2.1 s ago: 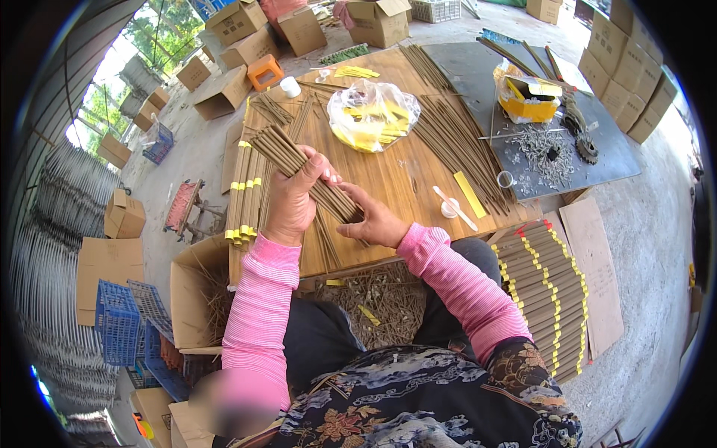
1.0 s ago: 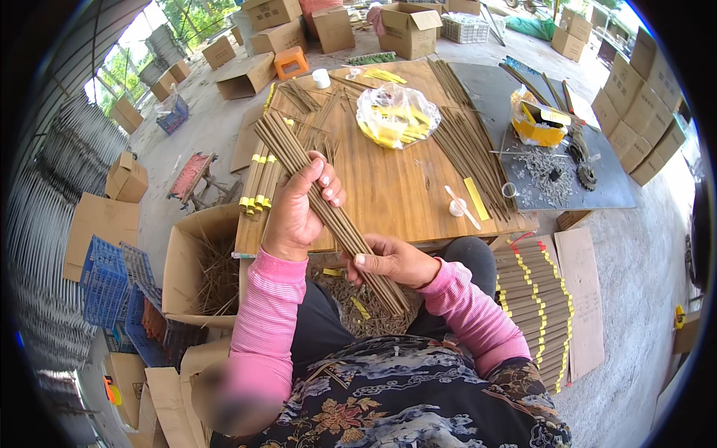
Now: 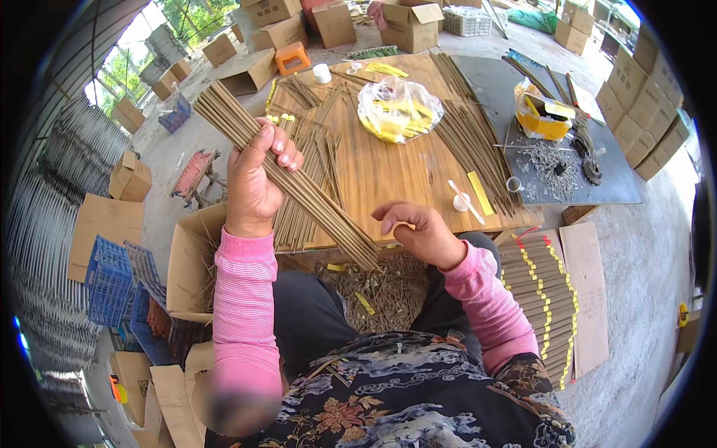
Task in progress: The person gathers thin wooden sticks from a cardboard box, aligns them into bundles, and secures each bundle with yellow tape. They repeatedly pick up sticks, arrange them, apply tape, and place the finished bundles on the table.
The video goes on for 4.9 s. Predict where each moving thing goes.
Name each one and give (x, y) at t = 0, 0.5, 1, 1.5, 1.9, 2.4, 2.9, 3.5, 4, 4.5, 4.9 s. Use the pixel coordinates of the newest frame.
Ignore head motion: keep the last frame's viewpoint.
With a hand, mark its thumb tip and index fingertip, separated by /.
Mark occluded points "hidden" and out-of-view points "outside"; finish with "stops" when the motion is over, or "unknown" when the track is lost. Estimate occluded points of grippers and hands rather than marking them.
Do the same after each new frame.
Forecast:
bundle of thin brown sticks: (287, 177) (289, 134) (345, 134) (338, 143) (337, 202) (329, 216) (342, 213) (340, 223) (341, 224) (326, 227) (326, 227)
single thin brown stick: hidden hidden hidden hidden hidden hidden hidden (313, 224) (156, 221) hidden hidden
left hand: (270, 129)/(270, 125) (270, 80)/(271, 81) (373, 123)/(365, 118) (366, 134)/(358, 130) (332, 155)/(333, 163) (325, 182)/(324, 184) (293, 176)/(277, 153) (260, 179)/(259, 177) (95, 237)/(93, 235) (307, 235)/(305, 214) (327, 237)/(322, 225)
right hand: (387, 238)/(380, 234) (394, 261)/(388, 246) (360, 196)/(372, 154) (354, 200)/(362, 194) (342, 247)/(349, 247) (343, 264)/(352, 261) (349, 269)/(360, 275) (353, 274)/(360, 271) (349, 270)/(359, 271) (329, 277)/(340, 281) (332, 276)/(342, 276)

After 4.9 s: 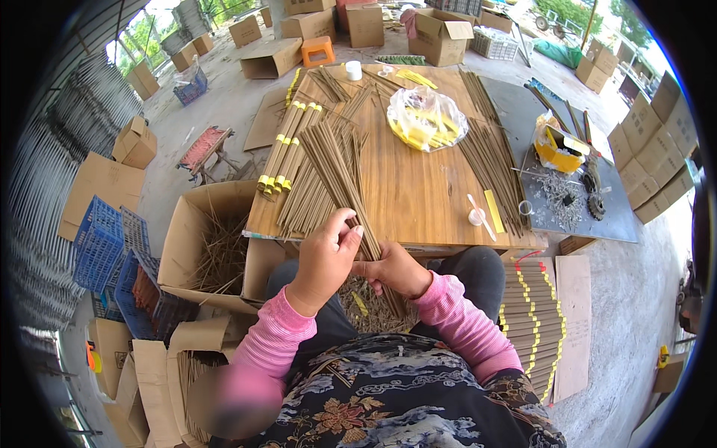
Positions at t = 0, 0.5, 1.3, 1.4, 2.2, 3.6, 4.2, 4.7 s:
bundle of thin brown sticks: (355, 220) (353, 225) (337, 232) (337, 231) (416, 227) (391, 228) (390, 196) (395, 175)
single thin brown stick: hidden (282, 215) (190, 247) (190, 247) hidden hidden hidden hidden
single thin brown stick: hidden (260, 181) hidden hidden hidden (242, 265) (341, 173) (367, 166)
left hand: (356, 229)/(353, 216) (207, 176)/(209, 177) (154, 258)/(151, 256) (163, 259)/(156, 256) (316, 289)/(314, 282) (251, 257)/(253, 265) (356, 170)/(377, 179) (371, 143)/(396, 155)
right hand: (352, 269)/(362, 270) (356, 272)/(366, 273) (342, 271)/(350, 271) (341, 270)/(350, 270) (405, 281)/(415, 284) (385, 275)/(393, 277) (392, 261)/(388, 267) (390, 236)/(391, 239)

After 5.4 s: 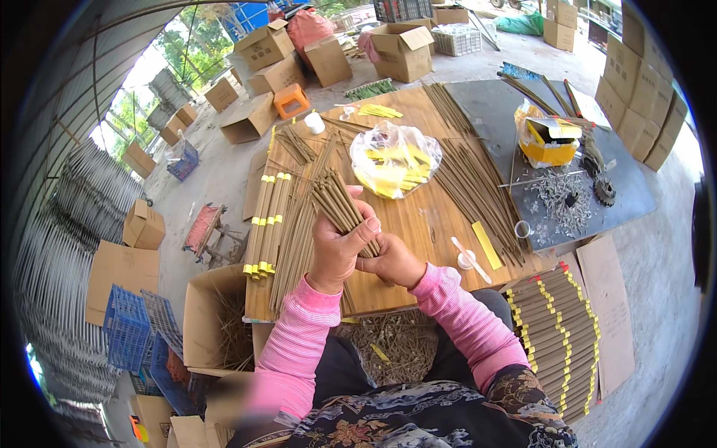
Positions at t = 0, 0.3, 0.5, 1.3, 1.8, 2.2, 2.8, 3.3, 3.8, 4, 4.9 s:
bundle of thin brown sticks: (351, 222) (349, 224) (328, 223) (319, 315) (312, 323) (306, 330) (302, 330) (299, 333) (298, 334) (297, 333) (269, 312)
left hand: (376, 220)/(359, 196) (376, 224)/(368, 213) (346, 210)/(343, 211) (297, 271)/(307, 282) (285, 278)/(296, 295) (274, 287)/(288, 300) (273, 288)/(283, 295) (269, 299)/(277, 304) (269, 298)/(276, 306) (269, 299)/(276, 304) (241, 275)/(247, 285)
right hand: (353, 265)/(350, 245) (353, 269)/(349, 251) (350, 276)/(355, 267) (335, 355)/(349, 354) (337, 352)/(352, 349) (328, 371)/(339, 364) (327, 368)/(339, 360) (326, 369)/(339, 362) (324, 370)/(338, 364) (324, 370)/(337, 367) (312, 331)/(318, 328)

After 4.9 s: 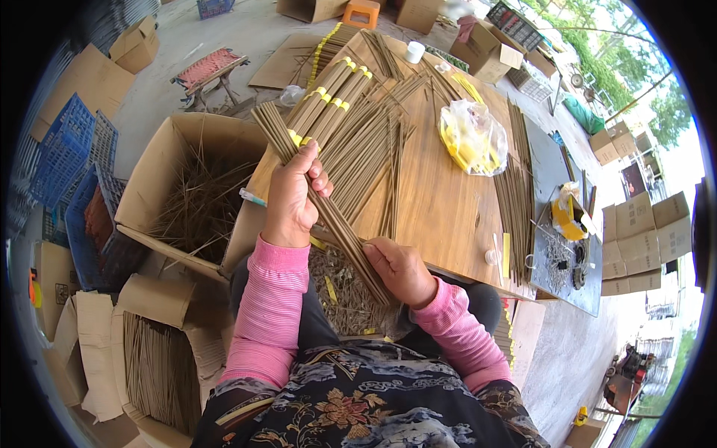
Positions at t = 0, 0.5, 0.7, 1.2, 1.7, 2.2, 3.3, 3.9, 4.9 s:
bundle of thin brown sticks: (322, 205) (311, 205) (310, 204) (252, 162) (298, 207) (321, 215) (329, 213) (330, 219) (320, 210)
left hand: (311, 141)/(308, 157) (288, 144)/(290, 161) (291, 145)/(295, 155) (169, 171)/(210, 141) (261, 138)/(273, 149) (302, 146)/(309, 159) (323, 152)/(323, 169) (314, 150)/(324, 163) (302, 146)/(308, 159)
right hand: (368, 252)/(369, 251) (314, 124)/(315, 142) (314, 157)/(317, 145) (275, 211)/(282, 207) (326, 224)/(306, 246) (330, 257)/(341, 270) (333, 260)/(345, 268) (334, 270)/(343, 277) (339, 264)/(353, 261)

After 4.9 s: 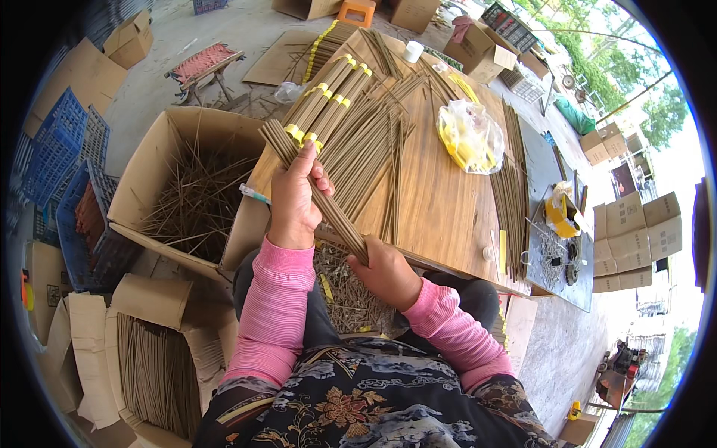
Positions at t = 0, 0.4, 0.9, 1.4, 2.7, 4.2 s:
bundle of thin brown sticks: (326, 206) (327, 206) (321, 210) (337, 198) (325, 201) (346, 197)
left hand: (309, 141)/(315, 155) (305, 139)/(314, 152) (274, 136)/(289, 150) (321, 156)/(335, 178) (306, 146)/(309, 169) (327, 148)/(337, 168)
right hand: (345, 261)/(358, 258) (344, 266)/(352, 263) (344, 272)/(354, 269) (344, 256)/(354, 255) (293, 105)/(290, 113) (384, 239)/(384, 228)

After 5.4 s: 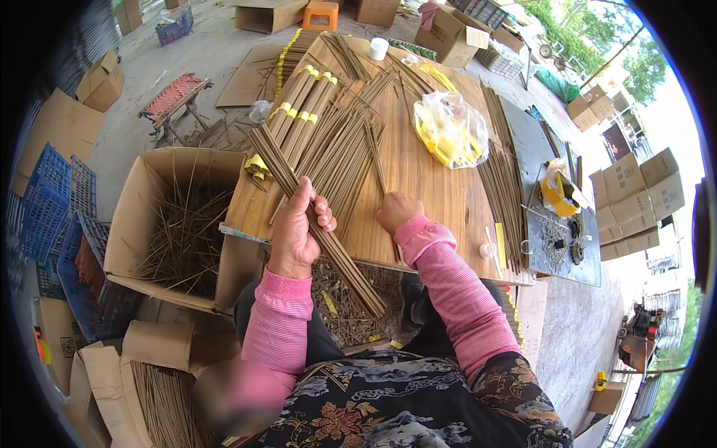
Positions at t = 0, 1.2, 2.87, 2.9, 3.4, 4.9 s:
bundle of thin brown sticks: (316, 224) (322, 211) (394, 268) (396, 271) (383, 257) (342, 233)
left hand: (299, 178)/(308, 197) (328, 182)/(330, 192) (411, 204)/(405, 224) (409, 206)/(405, 229) (388, 194)/(386, 223) (343, 183)/(344, 206)
right hand: (382, 211)/(392, 211) (360, 258)/(363, 235) (384, 306)/(389, 302) (383, 315)/(389, 310) (379, 292)/(386, 292) (347, 275)/(362, 275)

